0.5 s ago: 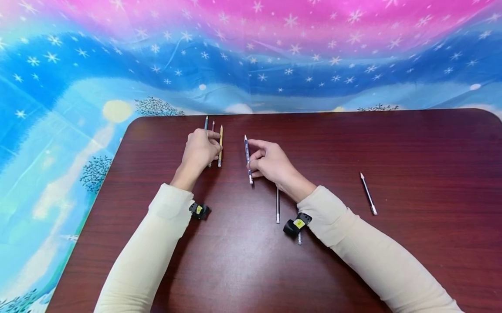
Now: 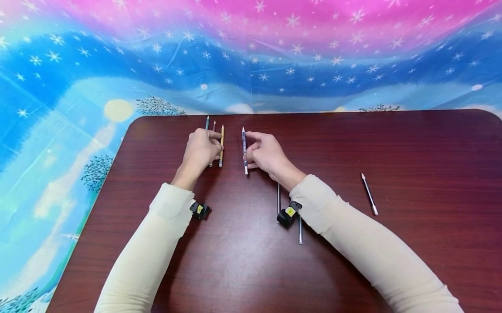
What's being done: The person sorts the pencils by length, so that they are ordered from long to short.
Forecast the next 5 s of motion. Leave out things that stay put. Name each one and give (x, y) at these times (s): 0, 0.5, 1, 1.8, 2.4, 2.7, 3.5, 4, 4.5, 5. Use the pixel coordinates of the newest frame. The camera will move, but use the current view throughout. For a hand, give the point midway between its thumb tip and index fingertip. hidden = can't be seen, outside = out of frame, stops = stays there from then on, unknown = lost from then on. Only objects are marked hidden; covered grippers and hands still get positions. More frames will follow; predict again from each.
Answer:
dark blue pencil: (245, 151) (234, 146) stops
right hand: (248, 144) (237, 139) stops

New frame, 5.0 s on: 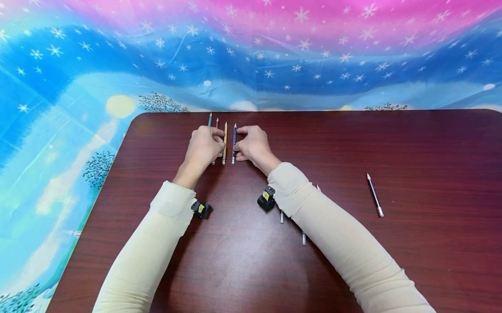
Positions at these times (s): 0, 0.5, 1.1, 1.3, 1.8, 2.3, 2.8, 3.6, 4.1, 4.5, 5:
left hand: (225, 138) (225, 138) (226, 137) (226, 137) (227, 136) (228, 134) (227, 135) (242, 157) (249, 175) (263, 184) (277, 195)
right hand: (236, 139) (237, 138) (237, 138) (237, 138) (238, 137) (239, 135) (244, 133) (285, 149) (310, 166) (313, 181) (318, 198)

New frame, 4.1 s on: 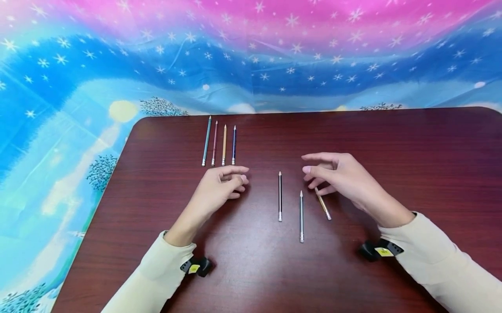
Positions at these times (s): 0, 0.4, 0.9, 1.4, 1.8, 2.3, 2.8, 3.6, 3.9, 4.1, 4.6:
short teal pencil: (302, 217) (302, 217) (302, 217) (302, 217) (302, 217) (302, 216) (305, 216) (305, 211) (304, 211) (304, 211) (301, 205)
left hand: (247, 175) (261, 183) (274, 193) (282, 195) (285, 192) (286, 195) (288, 197) (280, 197) (279, 198) (278, 198) (273, 195)
right hand: (305, 164) (309, 180) (314, 196) (311, 205) (306, 207) (302, 210) (308, 210) (307, 209) (308, 211) (306, 211) (304, 206)

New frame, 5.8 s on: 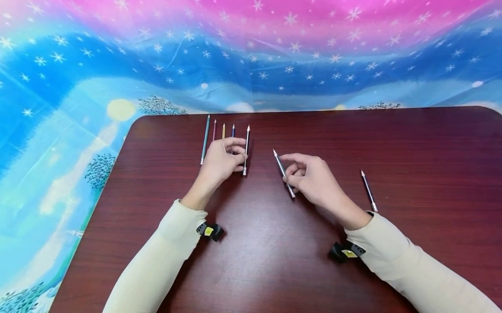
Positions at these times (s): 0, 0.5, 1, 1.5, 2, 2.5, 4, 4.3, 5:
short teal pencil: (284, 173) (277, 162) (279, 161) (279, 161) (280, 162) (278, 160) (270, 151) (269, 151) (259, 146)
right hand: (286, 168) (280, 155) (281, 155) (282, 155) (283, 156) (281, 154) (272, 146) (270, 146) (260, 141)

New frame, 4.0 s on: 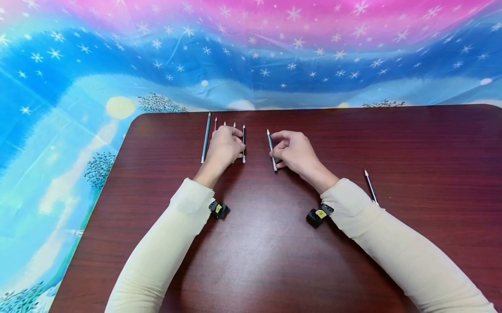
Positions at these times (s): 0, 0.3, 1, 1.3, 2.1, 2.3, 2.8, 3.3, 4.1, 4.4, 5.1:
short teal pencil: (271, 150) (270, 150) (260, 145) (257, 143) stops
right hand: (273, 145) (271, 144) (261, 140) (258, 138) stops

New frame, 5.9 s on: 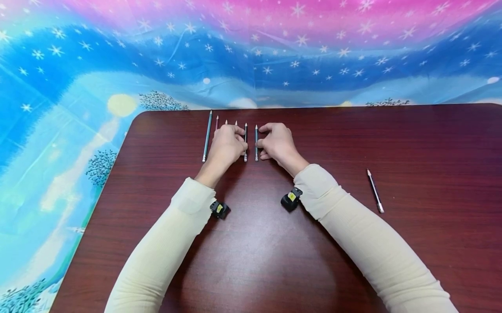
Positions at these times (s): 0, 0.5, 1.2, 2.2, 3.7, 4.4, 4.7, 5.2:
left hand: (248, 138) (248, 138) (247, 137) (248, 137) (248, 138) (248, 136) (249, 138) (264, 165)
right hand: (259, 136) (259, 136) (259, 136) (259, 136) (259, 136) (259, 135) (269, 133) (304, 145)

